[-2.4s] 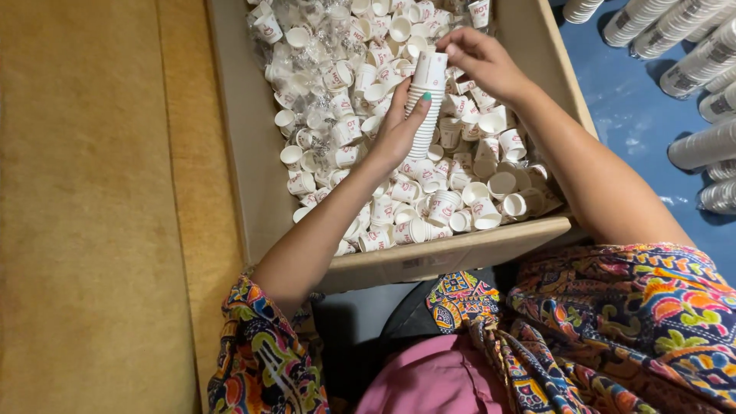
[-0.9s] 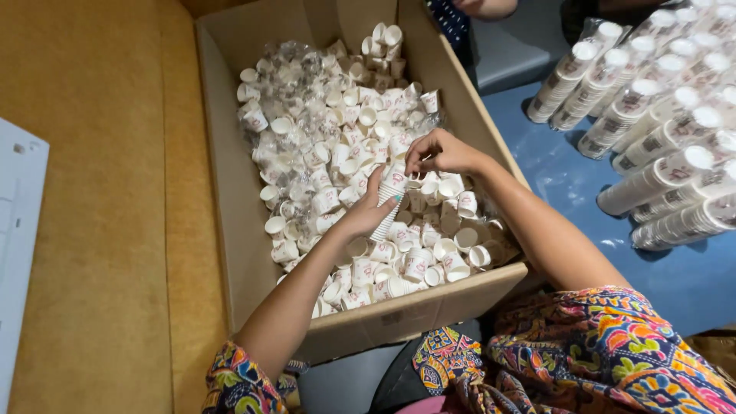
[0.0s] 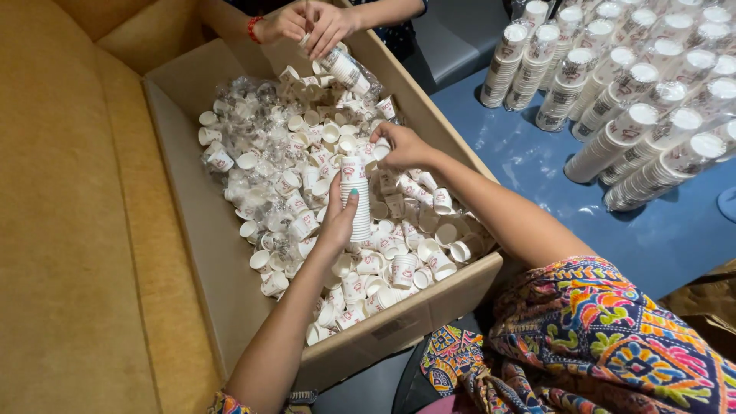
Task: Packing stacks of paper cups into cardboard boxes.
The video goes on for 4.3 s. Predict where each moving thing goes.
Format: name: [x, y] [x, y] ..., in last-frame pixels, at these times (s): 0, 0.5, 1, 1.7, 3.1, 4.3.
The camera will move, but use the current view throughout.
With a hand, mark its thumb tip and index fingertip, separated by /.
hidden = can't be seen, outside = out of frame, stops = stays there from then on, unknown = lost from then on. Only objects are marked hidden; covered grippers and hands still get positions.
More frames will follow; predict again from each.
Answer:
tall stack of white paper cups: [355, 201] [366, 202] [365, 204] [381, 227] [361, 197] [385, 157]
left hand: [355, 193]/[342, 171] [365, 194]/[357, 170] [366, 196]/[360, 174] [382, 218]/[374, 190] [358, 195]/[344, 168] [340, 188]/[317, 166]
right hand: [380, 165]/[374, 141] [383, 140]/[377, 147] [394, 133]/[384, 143] [363, 170]/[384, 192] [375, 162]/[374, 153] [391, 196]/[374, 164]

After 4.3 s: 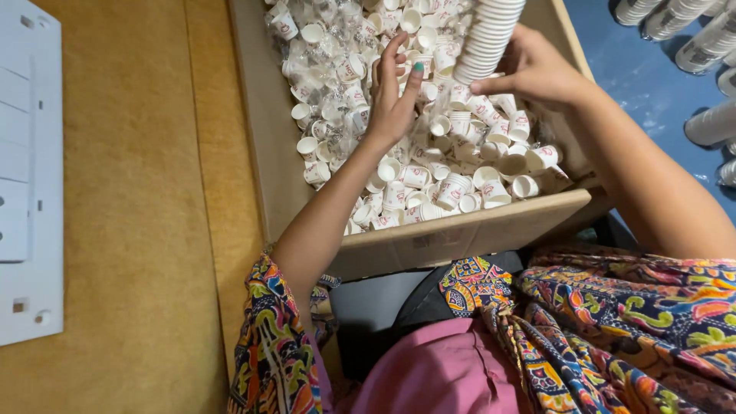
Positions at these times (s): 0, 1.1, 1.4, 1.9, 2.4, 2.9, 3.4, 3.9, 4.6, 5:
tall stack of white paper cups: [489, 38] [725, 181] outside outside outside outside outside outside [728, 195] [672, 201]
clear plastic sleeve: hidden [618, 86] outside outside [681, 193] [707, 117] [716, 109] outside [692, 172] [633, 183]
left hand: [420, 68]/[401, 34] [519, 132]/[527, 124] [617, 185]/[631, 177] [679, 224]/[700, 158] [728, 184]/outside [717, 167]/outside [710, 157]/[726, 126] [697, 146]/[698, 148] [653, 188]/[647, 184] [675, 185]/[670, 179]
right hand: [477, 91]/[471, 46] [644, 210]/[722, 186] outside outside outside outside outside outside [720, 200]/[725, 193] [696, 198]/[690, 186]

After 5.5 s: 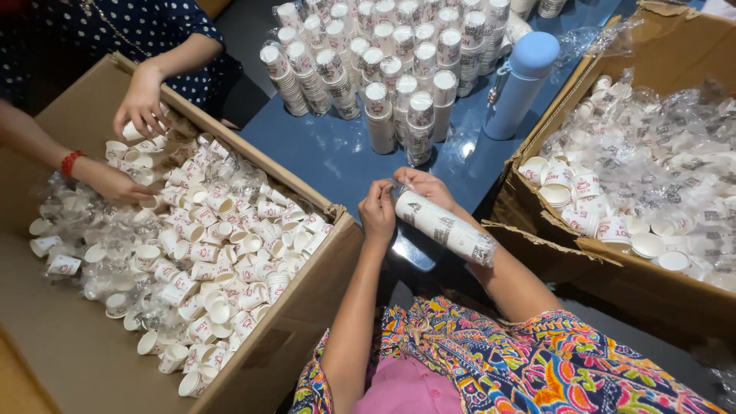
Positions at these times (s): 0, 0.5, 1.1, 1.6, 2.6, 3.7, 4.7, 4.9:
tall stack of white paper cups: [443, 227] [413, 228] [404, 231] [403, 207] [422, 144] stops
clear plastic sleeve: [443, 227] [412, 229] [402, 233] [405, 208] [422, 144] stops
left hand: [387, 183]/[390, 186] [396, 188]/[395, 179] [382, 180]/[383, 181] [356, 177]/[372, 179] [307, 240]/[313, 230] [211, 310]/[185, 290] [224, 252]/[239, 247] [219, 268]/[210, 256]
right hand: [405, 187]/[402, 181] [409, 158]/[407, 162] [391, 177]/[397, 167] [398, 206]/[396, 179] [410, 178]/[442, 150] [241, 242]/[216, 235] [246, 232]/[241, 226] [236, 232]/[223, 216]

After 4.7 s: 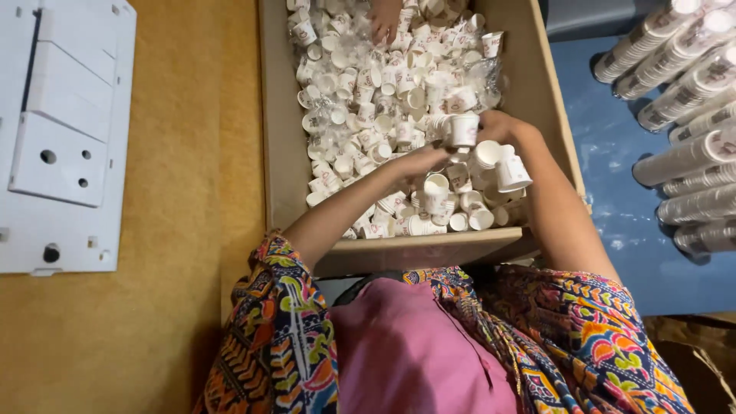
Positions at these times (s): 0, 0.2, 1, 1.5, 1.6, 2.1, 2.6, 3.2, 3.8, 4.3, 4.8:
short stack of white paper cups: hidden hidden [451, 131] [441, 117] [444, 116] [452, 117] [455, 121] [448, 118] [444, 121] [439, 120] [435, 123]
few nested white paper cups: hidden hidden hidden [447, 156] [455, 141] [504, 95] [464, 115] hidden hidden hidden hidden
few nested white paper cups: hidden hidden hidden hidden hidden hidden hidden hidden hidden [456, 129] [497, 97]
left hand: [452, 151]/[455, 153] [448, 166]/[442, 144] [449, 136]/[444, 125] [439, 119]/[434, 111] [441, 119]/[435, 111] [445, 122]/[440, 111] [451, 127]/[450, 111] [446, 120]/[443, 111] [439, 122]/[436, 115] [430, 123]/[432, 120] [424, 119]/[428, 116]
right hand: [473, 148]/[469, 136] [478, 145]/[477, 119] [479, 95]/[472, 102] [457, 174]/[458, 162] [463, 157]/[460, 133] [494, 109]/[507, 81] [472, 123]/[464, 102] [478, 156]/[467, 142] [462, 176]/[460, 156] [472, 121]/[472, 109] [493, 103]/[502, 80]

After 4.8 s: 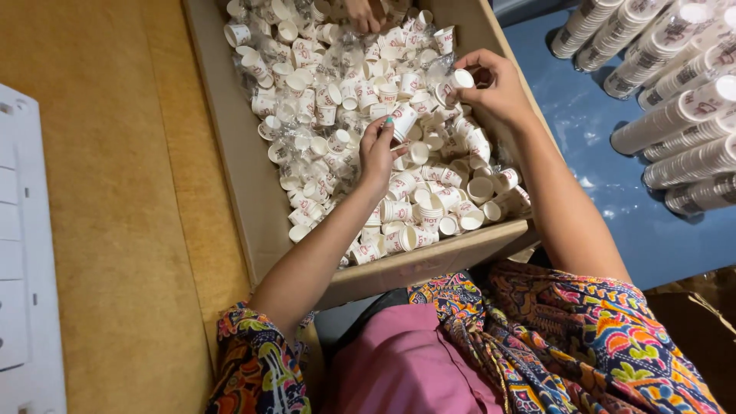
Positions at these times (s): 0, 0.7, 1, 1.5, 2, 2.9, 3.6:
short stack of white paper cups: [400, 122] [393, 119] [405, 124] [399, 122] [406, 133] [415, 135] [411, 140]
few nested white paper cups: [455, 86] [398, 110] hidden hidden hidden hidden hidden
left hand: [388, 120]/[391, 115] [392, 120]/[387, 111] [400, 123]/[397, 115] [398, 125]/[389, 119] [404, 126]/[405, 123] [405, 135]/[409, 129] [411, 133]/[416, 139]
right hand: [453, 93]/[457, 68] [430, 141]/[421, 129] [431, 110]/[433, 98] [431, 100]/[425, 96] [450, 151]/[441, 141] [426, 99]/[421, 107] [472, 139]/[467, 129]

